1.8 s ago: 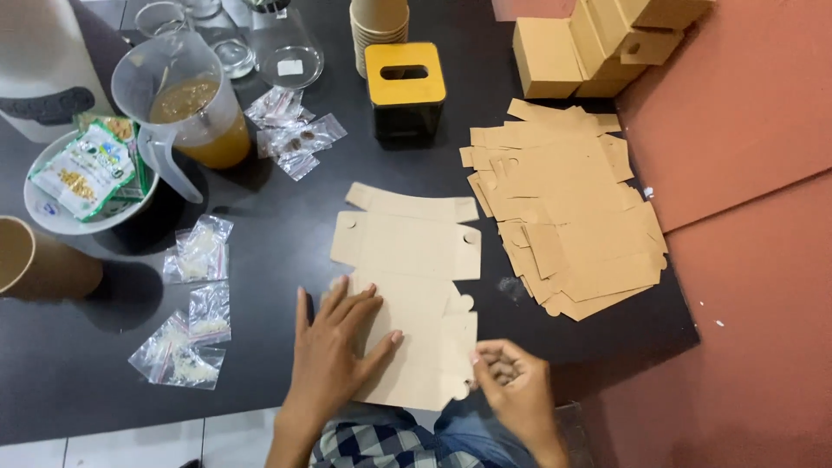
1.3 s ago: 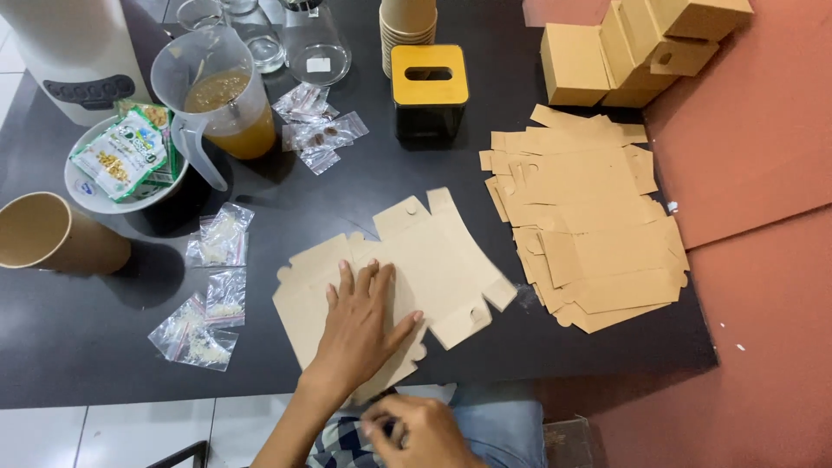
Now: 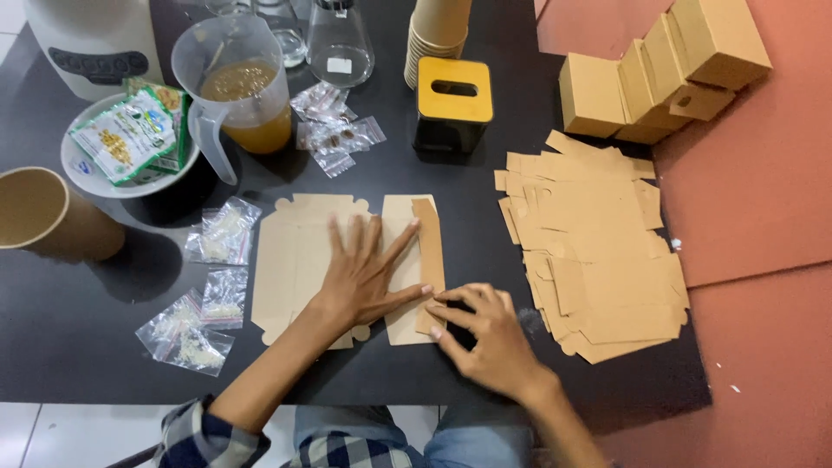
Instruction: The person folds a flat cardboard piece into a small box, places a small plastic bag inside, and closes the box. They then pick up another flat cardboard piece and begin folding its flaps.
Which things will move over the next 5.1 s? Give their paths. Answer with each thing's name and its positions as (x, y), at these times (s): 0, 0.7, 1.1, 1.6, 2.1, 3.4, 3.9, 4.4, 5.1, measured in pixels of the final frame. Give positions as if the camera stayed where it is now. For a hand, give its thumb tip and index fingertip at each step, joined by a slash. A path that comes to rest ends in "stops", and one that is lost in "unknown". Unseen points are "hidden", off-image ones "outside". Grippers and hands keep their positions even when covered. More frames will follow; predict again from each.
left hand: (429, 292)/(418, 220) (432, 299)/(430, 192) (430, 296)/(422, 190) (430, 301)/(425, 199) stops
right hand: (432, 331)/(425, 308) (434, 296)/(431, 176) (429, 262)/(430, 176) (431, 235)/(432, 181) (432, 305)/(434, 192) (432, 270)/(428, 191) (429, 311)/(428, 198) (434, 225)/(432, 201) (433, 278)/(432, 200)

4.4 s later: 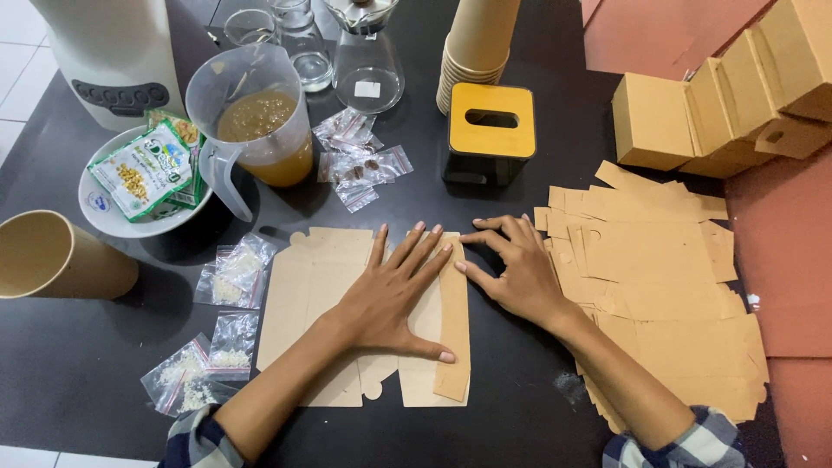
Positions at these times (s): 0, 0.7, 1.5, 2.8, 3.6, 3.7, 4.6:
flat die-cut cardboard box blank: (376, 316) (377, 314) (376, 315) (377, 315) (378, 315) (379, 315) (405, 279)
left hand: (456, 368)/(456, 248) (457, 365)/(457, 247) (454, 365)/(458, 248) (452, 361)/(458, 252) (455, 363)/(446, 230) (455, 362)/(445, 226) (132, 323)/(241, 205)
right hand: (462, 271)/(461, 243) (459, 336)/(461, 244) (458, 334)/(460, 245) (454, 367)/(464, 236) (441, 307)/(462, 249) (449, 306)/(461, 252) (524, 279)/(513, 285)

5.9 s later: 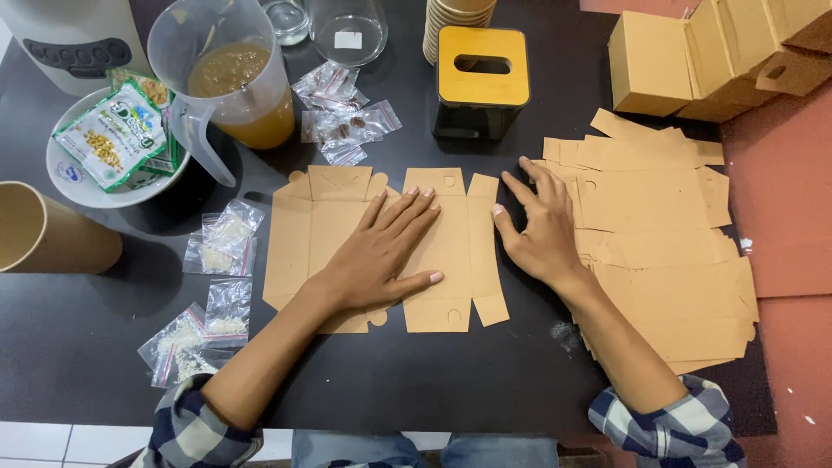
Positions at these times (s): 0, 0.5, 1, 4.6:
left hand: (445, 280)/(441, 212) (445, 283)/(442, 213) (446, 281)/(443, 214) (603, 407)/(634, 362)
right hand: (498, 210)/(499, 177) (496, 215)/(506, 169) (494, 210)/(504, 171) (471, 250)/(466, 214)

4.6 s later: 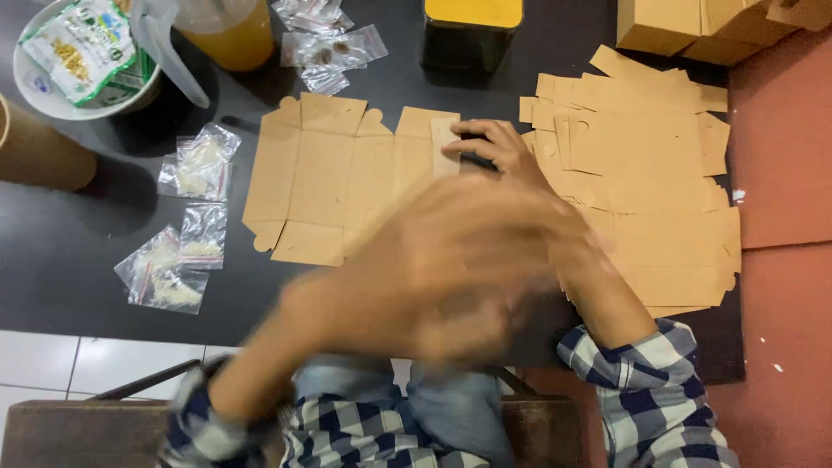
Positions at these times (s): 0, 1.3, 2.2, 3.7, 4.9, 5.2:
left hand: (549, 313)/(581, 266) (429, 253)/(444, 135) stops
right hand: (451, 186)/(446, 147) (450, 167)/(456, 122) (440, 249)/(450, 121) (445, 232)/(459, 119) (438, 238)/(458, 119) (443, 228)/(458, 118)

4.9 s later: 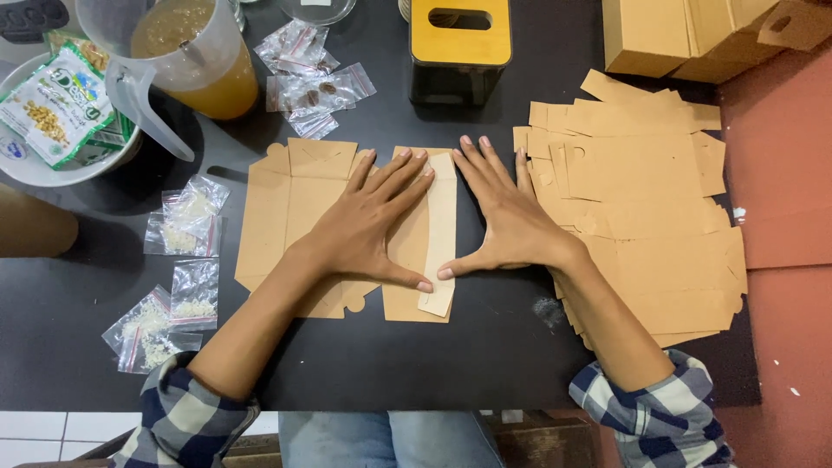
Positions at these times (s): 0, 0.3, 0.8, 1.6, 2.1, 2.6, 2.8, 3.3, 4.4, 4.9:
right hand: (439, 280)/(452, 155) (442, 268)/(451, 155) (446, 214)/(451, 153) (443, 243)/(453, 154) (442, 255)/(452, 154) (451, 199)/(453, 153) (451, 208)/(454, 155) (443, 280)/(452, 154) (445, 220)/(455, 153) (439, 278)/(453, 152)

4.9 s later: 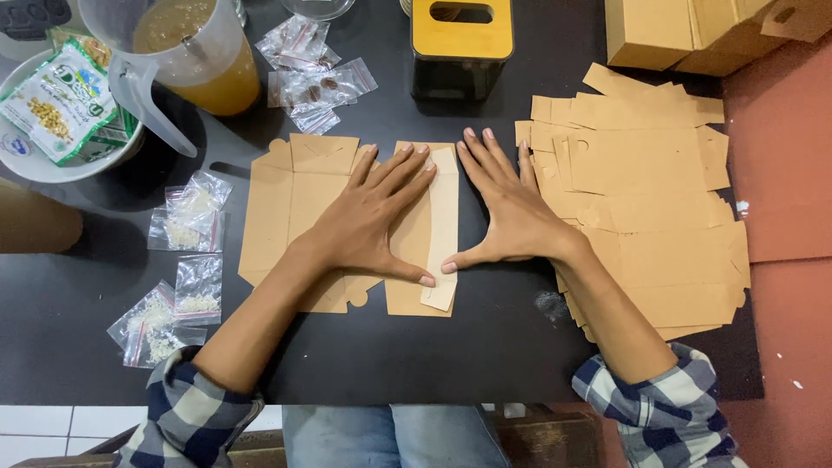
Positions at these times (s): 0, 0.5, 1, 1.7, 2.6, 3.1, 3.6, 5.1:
flat die-cut cardboard box blank: (363, 226) (362, 225) (359, 226) (429, 234) (373, 199) (372, 212) (369, 214) (378, 228)
left hand: (434, 294)/(439, 168) (433, 293)/(439, 168) (429, 269)/(426, 154) (286, 134)/(366, 116) (234, 86)/(289, 70) (447, 261)/(449, 193) (449, 268)/(450, 186) (454, 305)/(464, 193)
right hand: (441, 273)/(454, 146) (447, 242)/(457, 147) (461, 227)/(420, 196) (535, 204)/(543, 180) (477, 222)/(500, 244) (483, 234)/(486, 234) (450, 251)/(455, 200) (487, 249)/(517, 170)

